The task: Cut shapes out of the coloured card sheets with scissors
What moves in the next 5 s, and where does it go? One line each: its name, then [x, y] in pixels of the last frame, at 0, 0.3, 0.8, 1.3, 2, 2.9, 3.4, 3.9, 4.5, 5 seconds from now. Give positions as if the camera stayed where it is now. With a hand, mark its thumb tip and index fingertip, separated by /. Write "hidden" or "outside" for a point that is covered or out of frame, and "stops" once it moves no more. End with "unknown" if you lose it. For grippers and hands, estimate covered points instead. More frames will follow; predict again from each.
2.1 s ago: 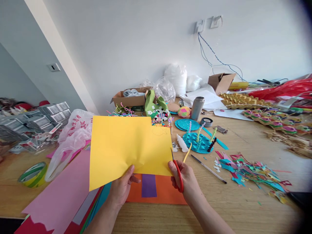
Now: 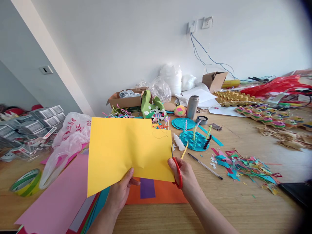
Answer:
left hand: [135, 169]/[129, 160] [135, 169]/[129, 159] [134, 169]/[129, 161] [135, 168]/[129, 162] [135, 169]/[130, 161] [136, 170]/[132, 161] [136, 171]/[133, 164] stops

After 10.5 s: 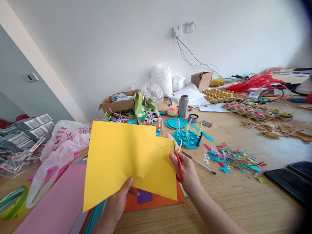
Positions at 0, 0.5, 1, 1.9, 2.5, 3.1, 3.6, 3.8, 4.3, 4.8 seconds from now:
yellow card sheet: [130, 161] [131, 161] [128, 160] [107, 153] [110, 155] stops
red-handled scissors: hidden hidden [178, 160] [177, 161] [186, 166] [194, 171] [174, 164] [173, 164] [187, 155] [179, 162]
thin yellow card strip: [180, 148] [180, 147] [180, 147] [170, 148] [164, 148] [164, 148] [174, 144] [178, 143] [176, 153] [179, 147]
left hand: [133, 178]/[133, 179] [134, 179]/[133, 179] [132, 176]/[127, 167] [117, 170]/[111, 164] [120, 170]/[114, 164] stops

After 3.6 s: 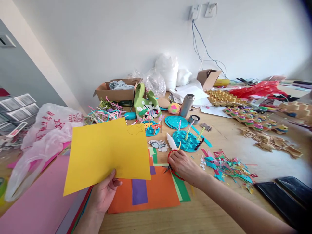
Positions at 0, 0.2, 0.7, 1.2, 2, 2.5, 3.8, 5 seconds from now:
yellow card sheet: [108, 153] [107, 153] [107, 154] [107, 153] [108, 154] [110, 154] [122, 155] [131, 157]
red-handled scissors: [171, 166] [170, 166] [185, 159] [176, 165] [197, 192] [204, 207] [179, 178] [181, 175]
thin yellow card strip: [175, 148] [179, 147] [175, 157] [178, 152] [188, 173] [187, 176] stops
left hand: [117, 171]/[110, 162] [116, 171]/[110, 162] [117, 171]/[110, 161] [116, 171]/[110, 161] [117, 172]/[112, 161] [119, 172]/[113, 162] [122, 175]/[120, 165] [126, 175]/[125, 165]
right hand: [172, 162]/[172, 164] [170, 160]/[171, 163] [184, 154]/[183, 155] [178, 164]/[174, 162] [203, 191]/[195, 192] [209, 206]/[200, 206] [164, 175]/[169, 172] [170, 170]/[173, 168]

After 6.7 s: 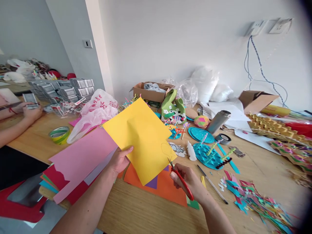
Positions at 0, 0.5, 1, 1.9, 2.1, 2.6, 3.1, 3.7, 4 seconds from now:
left hand: [134, 147]/[133, 137] [132, 145]/[132, 136] [135, 147]/[135, 138] [138, 150]/[137, 139] [139, 150]/[137, 139] [139, 150]/[137, 139] [139, 150]/[139, 141] [140, 151]/[138, 140] [140, 150]/[138, 138]

